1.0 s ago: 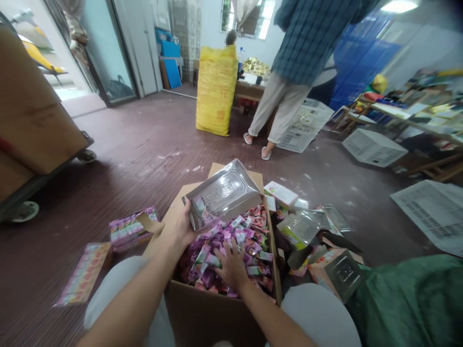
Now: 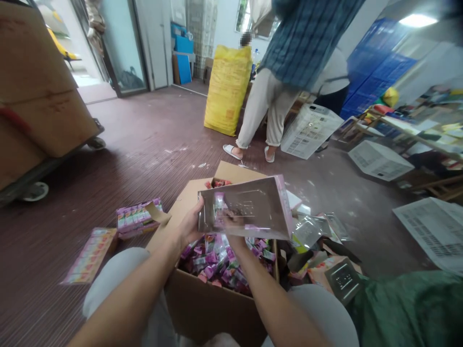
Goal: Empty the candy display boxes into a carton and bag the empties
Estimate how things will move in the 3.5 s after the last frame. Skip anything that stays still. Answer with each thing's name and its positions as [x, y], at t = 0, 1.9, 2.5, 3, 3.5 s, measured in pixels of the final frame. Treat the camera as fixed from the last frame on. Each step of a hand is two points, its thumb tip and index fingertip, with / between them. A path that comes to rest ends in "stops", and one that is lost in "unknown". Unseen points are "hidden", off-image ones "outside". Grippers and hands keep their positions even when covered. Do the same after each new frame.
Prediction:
purple candy display box: [245, 207] [317, 231] stops
purple candy display box: [139, 216] [139, 216] [139, 216] [143, 211] [136, 190]
left hand: [204, 195]/[219, 199] [213, 204]/[210, 198] [140, 221]/[135, 198] [143, 221]/[136, 206] [130, 191]/[137, 189]

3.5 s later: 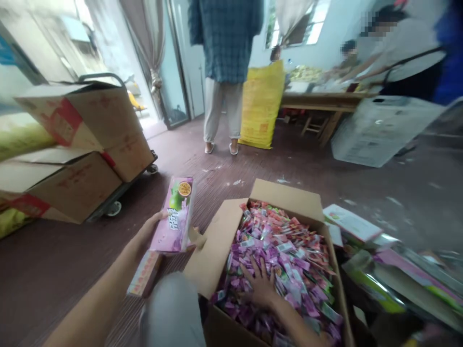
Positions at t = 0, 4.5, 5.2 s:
purple candy display box: [174, 215] [280, 228] [289, 234]
left hand: [170, 217]/[176, 213] [258, 222]/[258, 216] unknown
right hand: [238, 292]/[240, 267] [309, 261]/[301, 241] [300, 251]/[292, 246]

